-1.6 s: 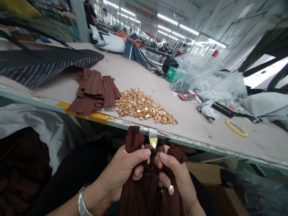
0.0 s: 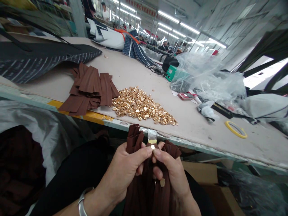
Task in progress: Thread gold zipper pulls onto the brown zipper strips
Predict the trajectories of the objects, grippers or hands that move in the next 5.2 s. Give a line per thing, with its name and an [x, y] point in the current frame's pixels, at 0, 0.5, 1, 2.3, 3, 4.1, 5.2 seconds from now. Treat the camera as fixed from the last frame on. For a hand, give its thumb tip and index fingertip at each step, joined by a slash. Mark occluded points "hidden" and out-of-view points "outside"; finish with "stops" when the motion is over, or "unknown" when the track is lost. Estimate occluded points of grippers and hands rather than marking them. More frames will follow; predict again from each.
bunch of plain brown zipper strips: [134, 167] [132, 168] [132, 168] [135, 169] [144, 171] [129, 175] [129, 181]
bunch of brown zippers with gold pulls: [165, 173] [166, 175] [165, 175] [168, 166] [177, 169] [161, 183] [160, 198]
gold zipper pull: [153, 147] [153, 147] [153, 147] [154, 143] [167, 168] hidden hidden
left hand: [153, 147]/[149, 158] [153, 150]/[147, 158] [152, 149]/[147, 158] [152, 138]/[148, 152] [168, 172]/[161, 170] [141, 142]/[147, 156] [144, 145]/[142, 165]
right hand: [155, 148]/[155, 160] [155, 151]/[157, 163] [156, 152]/[156, 163] [161, 120]/[165, 128] [167, 135]/[168, 146] [151, 150]/[149, 155] [145, 168]/[148, 179]

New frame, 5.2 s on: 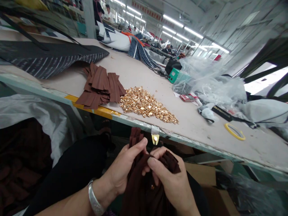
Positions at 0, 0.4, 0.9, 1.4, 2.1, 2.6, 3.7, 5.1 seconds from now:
bunch of plain brown zipper strips: [135, 168] [136, 167] [135, 166] [136, 158] [138, 154] stops
bunch of brown zippers with gold pulls: [162, 182] [166, 183] [166, 180] [169, 167] [168, 162] stops
left hand: [148, 138]/[146, 156] [155, 150]/[149, 158] [155, 149]/[148, 158] [155, 143]/[149, 151] [158, 141]/[152, 148] [158, 138]/[152, 146] [155, 141]/[147, 149] [154, 139]/[147, 150]
right hand: [149, 157]/[151, 167] [156, 156]/[154, 159] [153, 156]/[154, 159] [160, 143]/[162, 155] [158, 141]/[159, 152] [159, 138]/[159, 149] [159, 143]/[161, 152] [160, 143]/[161, 152]

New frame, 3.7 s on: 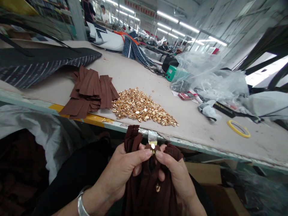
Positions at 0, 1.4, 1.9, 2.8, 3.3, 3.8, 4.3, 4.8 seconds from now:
bunch of plain brown zipper strips: [132, 167] [133, 168] [134, 167] [136, 167] [133, 169] [129, 169] [130, 174] [130, 174]
bunch of brown zippers with gold pulls: [168, 175] [168, 175] [165, 173] [167, 167] [182, 171] [171, 161] [168, 179] [166, 183]
gold zipper pull: [153, 146] [153, 146] [153, 146] [167, 155] [176, 161] hidden hidden hidden
left hand: [152, 151]/[144, 160] [151, 148]/[144, 161] [154, 146]/[146, 157] [157, 141]/[153, 148] [153, 151]/[148, 164] [148, 151]/[145, 157] [148, 152]/[153, 162] [148, 156]/[149, 164]
right hand: [157, 152]/[159, 161] [158, 153]/[160, 162] [155, 148]/[158, 156] [154, 119]/[156, 122] [165, 136]/[174, 143] [155, 121]/[158, 127] [155, 144]/[154, 143] [154, 160]/[151, 163]

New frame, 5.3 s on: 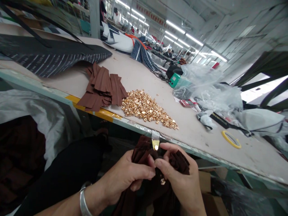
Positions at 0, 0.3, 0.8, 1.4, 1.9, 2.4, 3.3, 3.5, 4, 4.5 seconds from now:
bunch of plain brown zipper strips: [136, 172] [141, 173] [137, 175] [135, 171] [137, 164] [139, 161] [139, 163] [139, 163] [137, 164] [133, 164]
bunch of brown zippers with gold pulls: [170, 182] [172, 186] [168, 188] [167, 185] [168, 176] [167, 172] [168, 170] [170, 168] [174, 169] [169, 160]
gold zipper pull: [156, 147] [156, 147] [156, 147] [156, 147] [156, 147] [156, 147] [156, 147] [157, 147] [163, 161] hidden
left hand: [155, 173]/[154, 169] [161, 166]/[156, 170] [158, 158]/[151, 169] [156, 155]/[148, 165] [157, 154]/[150, 160] [158, 153]/[154, 160] [158, 142]/[152, 157] [159, 140]/[155, 148] [158, 152]/[151, 160] [153, 151]/[149, 155]
right hand: [155, 159]/[158, 149] [158, 161]/[159, 168] [158, 163]/[157, 169] [156, 162]/[157, 169] [160, 153]/[161, 165] [159, 150]/[160, 160] [158, 138]/[160, 149] [164, 125]/[165, 133] [162, 143]/[167, 146] [156, 120]/[162, 128]

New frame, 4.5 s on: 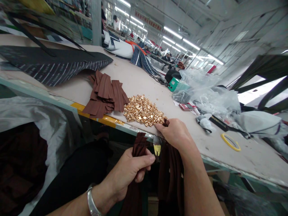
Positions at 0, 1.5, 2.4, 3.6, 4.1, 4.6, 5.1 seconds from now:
bunch of plain brown zipper strips: [136, 170] [141, 180] [138, 178] [138, 171] [139, 168] [140, 167] [141, 166]
bunch of brown zippers with gold pulls: [171, 165] [165, 193] [168, 193] [170, 185] [168, 180] stops
left hand: [155, 156]/[151, 161] [150, 148]/[157, 178] [157, 160]/[149, 170] [158, 155]/[153, 165] [158, 155]/[153, 166] [159, 156]/[154, 165] [160, 153]/[156, 162]
right hand: [157, 125]/[164, 133] [151, 170]/[154, 175] [158, 174]/[155, 174] [164, 157]/[166, 169] [162, 154]/[163, 165] [161, 154]/[163, 164] [161, 153]/[162, 163]

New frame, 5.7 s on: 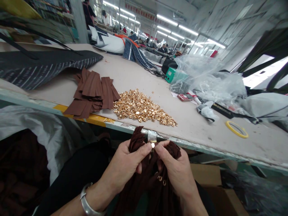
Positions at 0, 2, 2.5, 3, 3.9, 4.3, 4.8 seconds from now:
bunch of plain brown zipper strips: [133, 167] hidden [158, 167] [110, 153] [42, 148] [45, 148] [49, 150]
bunch of brown zippers with gold pulls: [167, 174] [213, 212] hidden hidden hidden hidden hidden
stack of brown zipper strips: [93, 91] [93, 91] [93, 91] [93, 91] [112, 92] [113, 94] [117, 88]
right hand: [156, 144]/[156, 153] [243, 201]/[247, 201] unknown

